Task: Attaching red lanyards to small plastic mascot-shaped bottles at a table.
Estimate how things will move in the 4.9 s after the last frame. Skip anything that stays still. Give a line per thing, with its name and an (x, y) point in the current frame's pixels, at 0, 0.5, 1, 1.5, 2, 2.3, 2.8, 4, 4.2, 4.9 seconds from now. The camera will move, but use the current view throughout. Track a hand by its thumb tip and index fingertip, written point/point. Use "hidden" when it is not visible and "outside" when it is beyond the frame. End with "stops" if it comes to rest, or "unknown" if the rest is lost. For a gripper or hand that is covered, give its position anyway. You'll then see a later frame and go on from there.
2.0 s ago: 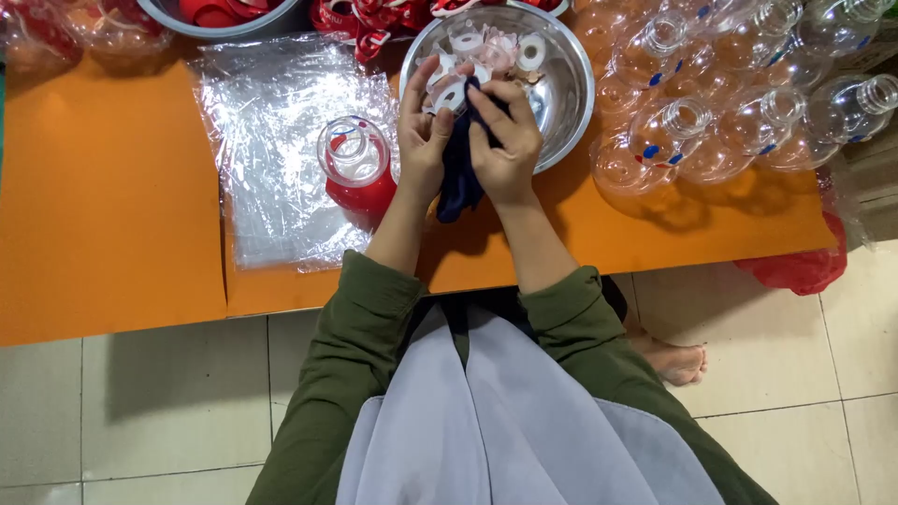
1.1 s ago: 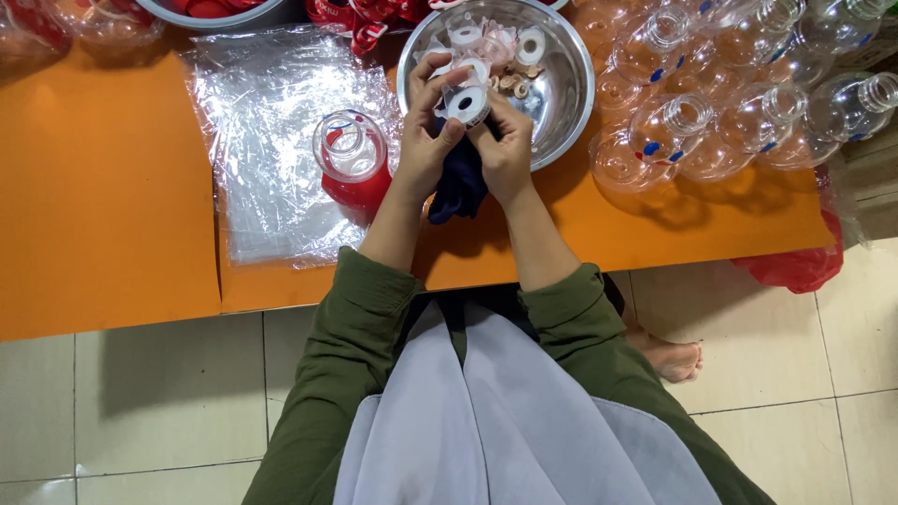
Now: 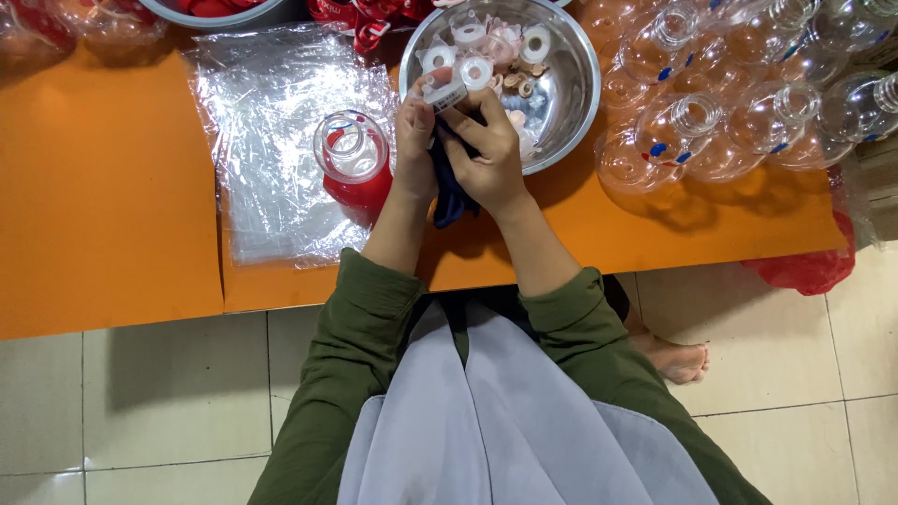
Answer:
navy blue cloth: (450, 175) (456, 181) (472, 191) (456, 200) (453, 197) (445, 203) (450, 209) (449, 212) (451, 205) (470, 170)
left hand: (424, 105)/(449, 77) (432, 104)/(458, 71) (441, 122)/(465, 80) (435, 114)/(442, 69) (431, 117)/(441, 70) (428, 115)/(433, 78) (445, 109)/(441, 71) (441, 110)/(441, 71) (450, 115)/(445, 78) (428, 110)/(411, 57)
right hand: (442, 122)/(435, 102) (446, 121)/(437, 105) (482, 123)/(466, 111) (457, 121)/(455, 125) (455, 127)/(453, 127) (451, 128)/(441, 108) (446, 119)/(435, 110) (442, 130)/(425, 117) (444, 136)/(435, 109) (483, 100)/(475, 82)

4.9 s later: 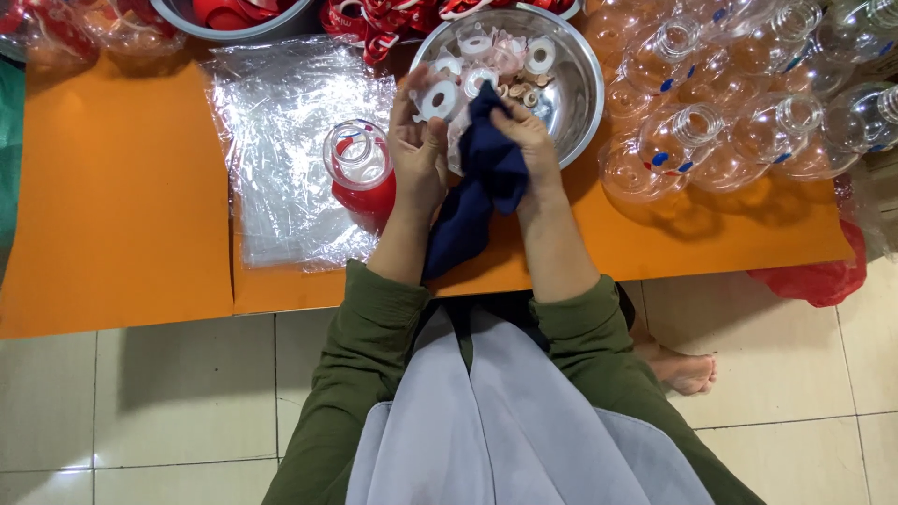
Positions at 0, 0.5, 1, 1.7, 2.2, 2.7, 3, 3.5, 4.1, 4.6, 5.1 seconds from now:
translucent white plastic cap insert: (439, 101) (445, 114) (445, 113) (459, 130) (451, 140) (452, 136) (451, 138) (450, 139) (443, 135) (449, 141) (441, 139)
navy blue cloth: (478, 180) (481, 171) (464, 188) (469, 197) (470, 201) (459, 202) (459, 204) (453, 207) (448, 211) (452, 210) (451, 203)
left hand: (438, 122)/(422, 71) (429, 114)/(439, 83) (426, 106)/(451, 89) (431, 114)/(465, 108) (411, 118)/(456, 119) (418, 116)/(463, 118) (417, 113)/(466, 116) (416, 113)/(465, 116) (406, 117)/(456, 116) (417, 121)/(462, 120) (400, 123)/(448, 117)
right hand: (491, 112)/(484, 94) (498, 110)/(508, 99) (465, 121)/(461, 109) (476, 123)/(475, 121) (466, 130)/(465, 129) (467, 126)/(453, 125) (462, 126)/(455, 131) (453, 134)/(451, 143) (453, 151)/(440, 149) (468, 132)/(464, 126) (470, 153)/(459, 143)

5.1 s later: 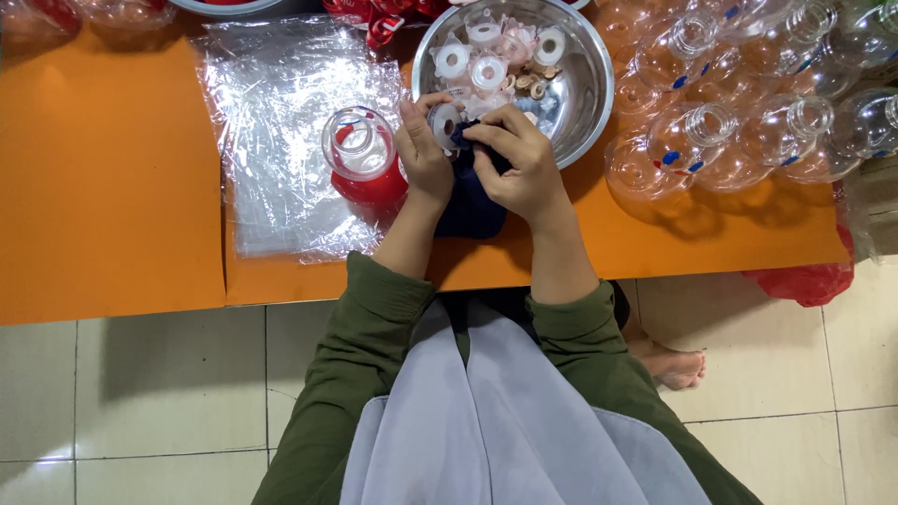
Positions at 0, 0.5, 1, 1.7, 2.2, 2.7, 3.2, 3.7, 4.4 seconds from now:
translucent white plastic cap insert: (446, 126) (455, 127) (458, 128) (464, 108) (469, 103) (475, 106) (465, 88) (460, 101) (462, 86)
navy blue cloth: (471, 196) (471, 197) (463, 208) (476, 232) (477, 220) stops
small beige ring: hidden hidden hidden hidden hidden hidden hidden (527, 70) (511, 109)
left hand: (405, 109)/(454, 104) (415, 113)/(464, 108) (420, 116)/(468, 109) (441, 114)/(454, 88) (468, 108)/(460, 65) (478, 107)/(476, 80) (479, 108)/(475, 72) (461, 101)/(466, 100) (469, 106)/(432, 60)
right hand: (477, 143)/(466, 132) (482, 147)/(467, 145) (476, 154)/(462, 155) (462, 221)/(447, 209) (478, 216)/(459, 201) (550, 103)/(538, 101) (522, 107)/(524, 100) (521, 65)/(540, 59) (517, 110)/(510, 101)

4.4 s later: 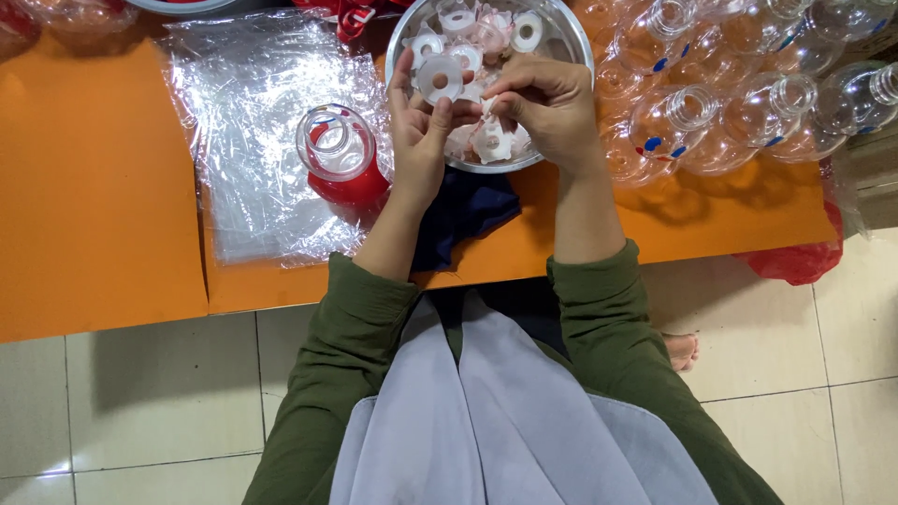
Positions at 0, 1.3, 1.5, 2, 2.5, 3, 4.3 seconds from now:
left hand: (448, 101)/(408, 54) (454, 110)/(424, 66) (450, 107)/(427, 70) (448, 108)/(429, 70) (448, 106)/(425, 69) (450, 105)/(425, 67) (441, 102)/(417, 65)
right hand: (496, 103)/(488, 94) (456, 87)/(455, 83) stops

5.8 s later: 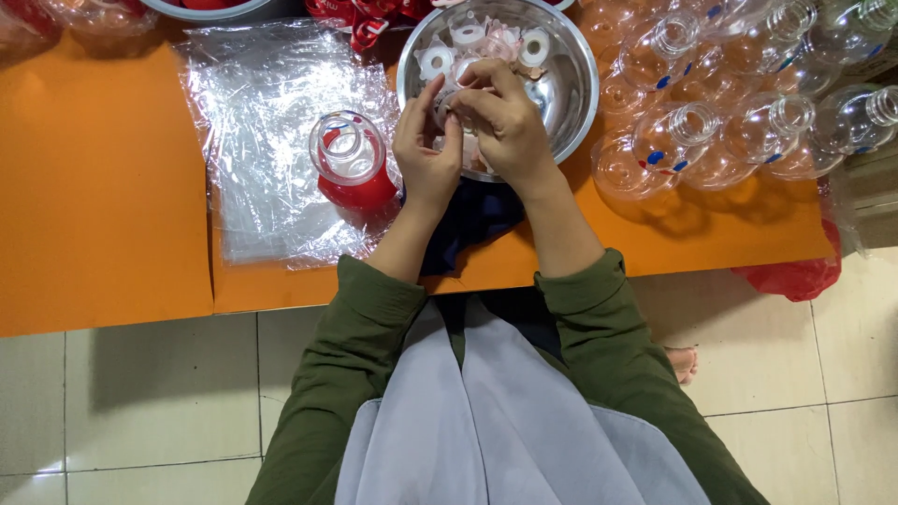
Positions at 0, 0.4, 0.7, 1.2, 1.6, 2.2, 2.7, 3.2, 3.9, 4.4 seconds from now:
left hand: (452, 113)/(440, 76) (453, 110)/(435, 77) (453, 112)/(435, 77) (456, 111)/(442, 84) (458, 111)/(452, 83) (458, 111)/(440, 75) (461, 113)/(443, 79) (463, 113)/(452, 92) (460, 111)/(447, 93) (457, 111)/(435, 96)
right hand: (463, 104)/(452, 101) (463, 93)/(460, 93) (462, 96)/(456, 95) (468, 102)/(470, 86) (466, 109)/(460, 70) (467, 105)/(460, 79) (466, 106)/(462, 82) (468, 108)/(459, 87) (466, 104)/(455, 85) (475, 97)/(466, 85)

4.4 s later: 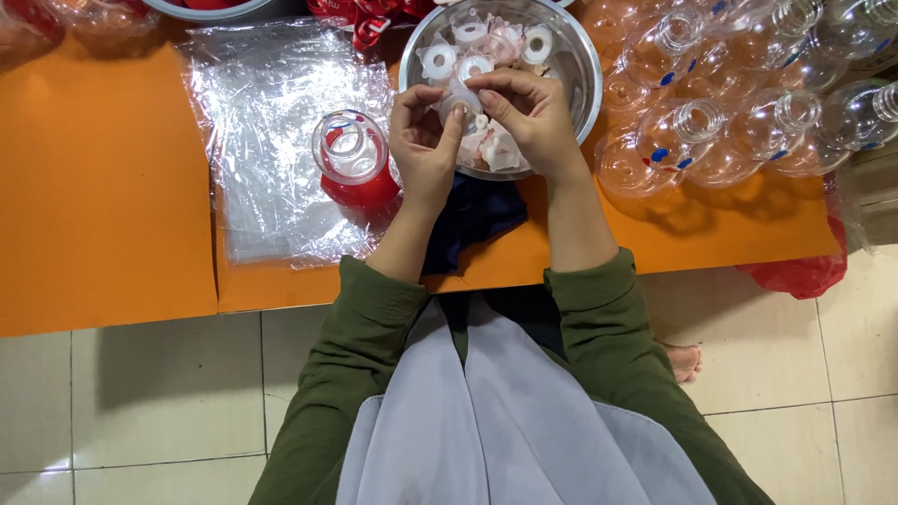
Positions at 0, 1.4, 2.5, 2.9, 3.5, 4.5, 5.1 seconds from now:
translucent white plastic cap insert: (460, 105) (467, 98) (476, 87) (472, 91) (468, 95) (461, 83) (464, 89)
small beige ring: hidden hidden (482, 111) (471, 111) (467, 112) (465, 95) (462, 95)
left hand: (461, 110)/(439, 95) (465, 110)/(449, 74) (478, 120)/(453, 71) (465, 112)/(448, 69) (461, 111)/(446, 70) (462, 104)/(432, 63) (462, 108)/(431, 68)
right hand: (479, 96)/(470, 84) (470, 107)/(475, 89) (483, 91)/(490, 85) (466, 101)/(469, 90) (462, 101)/(473, 106) (467, 95)/(472, 88) (468, 88)/(465, 89)

